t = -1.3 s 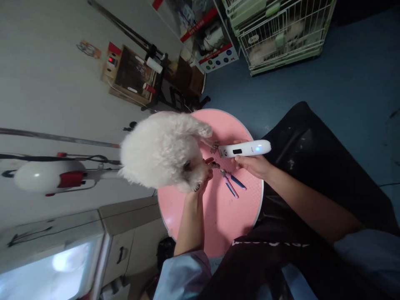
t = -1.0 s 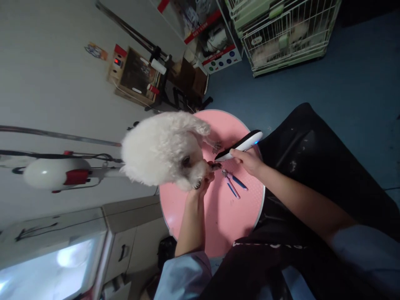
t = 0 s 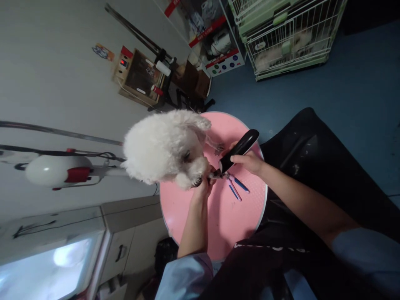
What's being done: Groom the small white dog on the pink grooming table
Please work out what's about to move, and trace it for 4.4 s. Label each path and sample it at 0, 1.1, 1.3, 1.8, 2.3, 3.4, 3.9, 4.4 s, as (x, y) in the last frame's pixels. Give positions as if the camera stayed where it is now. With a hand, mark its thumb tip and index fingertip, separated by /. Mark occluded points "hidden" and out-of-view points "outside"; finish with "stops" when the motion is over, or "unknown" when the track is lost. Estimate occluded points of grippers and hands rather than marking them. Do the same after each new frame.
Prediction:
black and white electric hair clipper: (238, 151) (235, 153) (236, 154) (236, 156) (238, 158) (272, 166) (264, 166) (259, 171)
small white dog: (166, 147) (161, 150) (160, 152) (159, 153) (158, 153) (177, 135) stops
left hand: (213, 165)/(208, 168) (208, 168)/(205, 168) (207, 168)/(204, 167) (210, 169)/(206, 166) (210, 169)/(206, 166) (219, 152)/(219, 154) (217, 154)/(217, 160) (218, 155)/(216, 161)
right hand: (230, 160)/(229, 152) (229, 161)/(227, 154) (228, 162)/(227, 156) (222, 162)/(230, 169) (226, 162)/(232, 168) (253, 171)/(261, 158) (246, 166)/(252, 160) (240, 173)/(251, 162)

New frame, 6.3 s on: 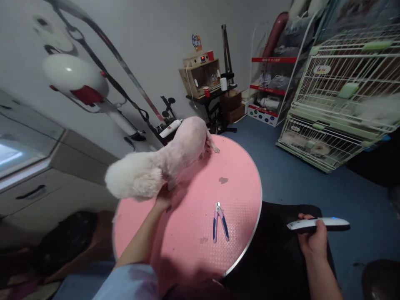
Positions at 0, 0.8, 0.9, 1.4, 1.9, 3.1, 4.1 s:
black and white electric hair clipper: (319, 224) (310, 217) (297, 205) (260, 185) (264, 183) (269, 168) (241, 190)
small white dog: (170, 158) (159, 172) (157, 174) (165, 171) (166, 169) (163, 174) (162, 175)
right hand: (318, 218)/(308, 218) (294, 210)/(294, 206) (281, 203)/(284, 198) (243, 178)/(258, 173) (250, 176)/(263, 173) (259, 168)/(265, 162) (244, 185)/(234, 184)

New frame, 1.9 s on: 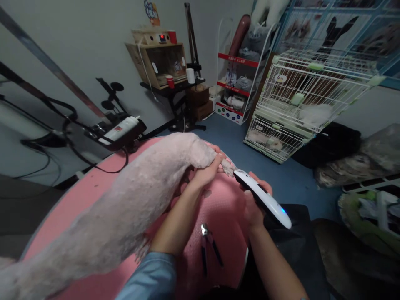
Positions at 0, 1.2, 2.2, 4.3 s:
black and white electric hair clipper: (263, 197) (264, 180) (234, 207) (256, 204)
small white dog: (125, 205) (121, 213) (117, 214) (122, 215)
left hand: (227, 154)/(220, 154) (226, 157)/(222, 156) (228, 156)/(223, 154) (214, 173)/(211, 173)
right hand: (248, 192)/(258, 185) (255, 180)/(257, 171) (236, 199)/(227, 202) (247, 207)/(246, 196)

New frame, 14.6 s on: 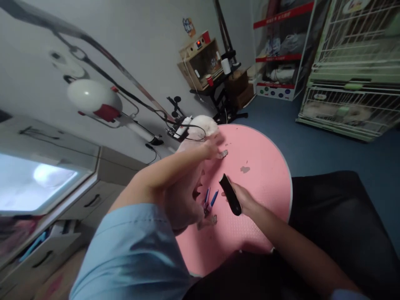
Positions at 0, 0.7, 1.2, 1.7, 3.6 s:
black and white electric hair clipper: (230, 195) (205, 177) (206, 184) (213, 178) (257, 183)
small white dog: (186, 182) (178, 191) (178, 193) (177, 193) hidden
left hand: (217, 154)/(218, 155) (210, 158)/(207, 158) (208, 160)/(205, 160) (207, 160)/(205, 159) unknown
right hand: (226, 184)/(224, 188) (205, 171)/(209, 173) (207, 174)/(210, 176) (214, 170)/(217, 175) (256, 172)/(253, 173)

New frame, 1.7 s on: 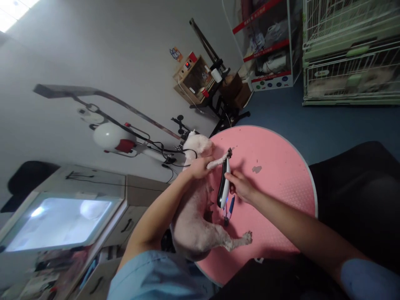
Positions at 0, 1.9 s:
black and white electric hair clipper: (224, 183) (271, 179)
right hand: (223, 175)/(228, 179) (268, 168)/(265, 170)

